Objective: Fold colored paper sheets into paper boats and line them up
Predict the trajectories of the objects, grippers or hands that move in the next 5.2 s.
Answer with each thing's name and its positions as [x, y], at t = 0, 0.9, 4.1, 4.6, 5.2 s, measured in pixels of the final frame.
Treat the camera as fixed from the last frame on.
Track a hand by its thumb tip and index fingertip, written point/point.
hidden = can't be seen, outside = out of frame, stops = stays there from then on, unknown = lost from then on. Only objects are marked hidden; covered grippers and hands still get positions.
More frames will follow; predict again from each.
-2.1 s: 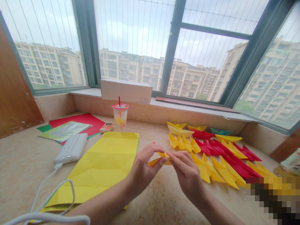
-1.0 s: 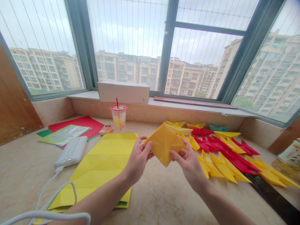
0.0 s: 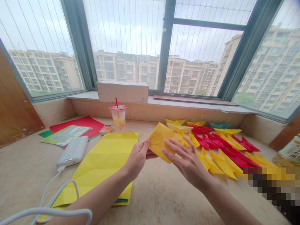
yellow folded paper boat: [163, 141] [167, 164] [172, 151] [173, 149] [175, 146]
left hand: [153, 140]/[158, 142] [164, 155]/[168, 152] unknown
right hand: [174, 157]/[162, 151] [171, 155]/[169, 157] [179, 144]/[179, 150] [179, 144]/[183, 152] [182, 140]/[183, 147]

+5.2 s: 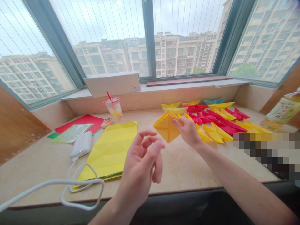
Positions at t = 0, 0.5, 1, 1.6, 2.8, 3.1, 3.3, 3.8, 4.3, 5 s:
yellow folded paper boat: [168, 126] [167, 128] [159, 126] [164, 129] [161, 128] [159, 128] [161, 127] [163, 128] stops
left hand: [157, 143]/[157, 138] [157, 125]/[157, 122] [151, 123]/[150, 121] [163, 137]/[162, 124] [161, 131]/[157, 124] [159, 131]/[160, 128] [161, 132]/[162, 127] [162, 132]/[165, 129] [163, 134]/[164, 128] [160, 130]/[158, 129]
right hand: [173, 120]/[175, 126] [172, 121]/[172, 126] [165, 130]/[164, 124] [164, 134]/[162, 132] [163, 132]/[166, 133] [164, 132]/[163, 138] [163, 134]/[164, 125] [162, 135]/[161, 128] [163, 136]/[161, 126] [167, 126]/[165, 126]

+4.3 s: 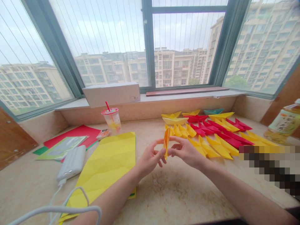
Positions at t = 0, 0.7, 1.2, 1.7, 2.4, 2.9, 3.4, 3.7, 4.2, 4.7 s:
yellow folded paper boat: [167, 142] [167, 145] [165, 141] [166, 150] [164, 152] [168, 152] [168, 147] [167, 139] [166, 142] [156, 137]
left hand: [167, 149]/[167, 142] [165, 145]/[161, 143] [165, 148]/[156, 132] [164, 144]/[167, 146] [161, 143]/[165, 143] [171, 153]/[169, 147] [164, 146]/[162, 143] [156, 141]/[153, 138] [168, 151]/[167, 141] [163, 149]/[160, 134]
right hand: [167, 151]/[164, 140] [172, 141]/[169, 141] [172, 141]/[176, 139] [168, 145]/[171, 142] [167, 154]/[163, 153] [168, 150]/[167, 149] [174, 138]/[173, 139] [182, 132]/[180, 130] [182, 132]/[183, 130] [172, 145]/[170, 146]

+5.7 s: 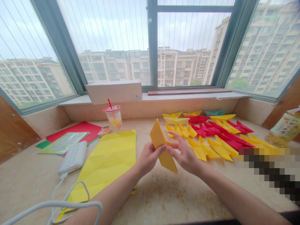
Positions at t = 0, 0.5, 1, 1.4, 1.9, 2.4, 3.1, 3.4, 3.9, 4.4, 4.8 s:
yellow folded paper boat: [162, 146] [168, 152] [167, 144] [172, 145] [171, 150] [170, 148] [171, 140] [171, 137] [167, 148] [168, 155] [171, 154]
left hand: [168, 147]/[170, 147] [172, 148]/[173, 152] [172, 151]/[170, 162] [172, 154]/[168, 165] [175, 155]/[174, 164] [171, 147]/[173, 158] [169, 146]/[166, 139] [171, 152]/[168, 139] [170, 148]/[169, 138] [174, 156]/[172, 139] [167, 149]/[162, 133]
right hand: [168, 148]/[166, 137] [171, 143]/[170, 148] [171, 145]/[169, 142] [178, 140]/[173, 143] [185, 133]/[176, 140] [174, 141]/[172, 144] [172, 139]/[169, 141] [174, 137]/[172, 145] [170, 143]/[167, 140] [170, 146]/[170, 149] [172, 143]/[168, 138]

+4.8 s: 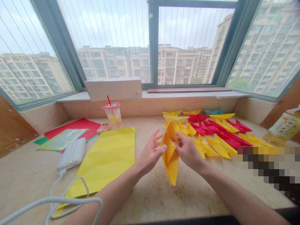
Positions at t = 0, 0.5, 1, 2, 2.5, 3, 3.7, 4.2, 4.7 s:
yellow folded paper boat: [170, 152] [165, 139] [158, 128] hidden hidden [150, 115] stops
creased yellow paper sheet: [108, 159] [108, 159] [108, 159] [108, 159] [108, 159] [108, 159] [108, 159] [104, 159] [136, 165]
left hand: [166, 146]/[161, 130] [164, 146]/[164, 144] [153, 134]/[154, 133] unknown
right hand: [171, 140]/[167, 135] [171, 141]/[172, 127] [180, 136]/[178, 125] [173, 150]/[165, 145] [172, 149]/[164, 146] [171, 148]/[164, 145] [173, 142]/[168, 142] [173, 145]/[167, 143] [173, 138]/[160, 146]

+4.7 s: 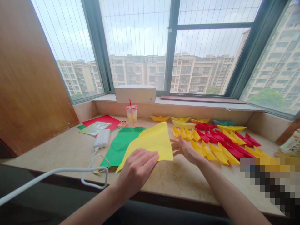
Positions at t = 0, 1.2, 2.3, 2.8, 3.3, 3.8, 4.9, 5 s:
creased yellow paper sheet: [149, 144] [173, 143] [171, 134] [172, 139] [169, 145] [168, 147] [160, 147] [161, 147]
left hand: [155, 162]/[160, 160] [158, 135]/[162, 131] [152, 126]/[159, 124] [161, 135]/[164, 130] [162, 144]/[168, 134] [164, 142]/[169, 137] [162, 138]/[165, 134] [162, 139]/[165, 135]
right hand: [177, 136]/[166, 142] [184, 137]/[182, 132] [185, 133]/[186, 128] [182, 135]/[182, 128] [181, 143]/[175, 136] [176, 144]/[172, 139] [173, 151]/[169, 141] [173, 151]/[169, 141]

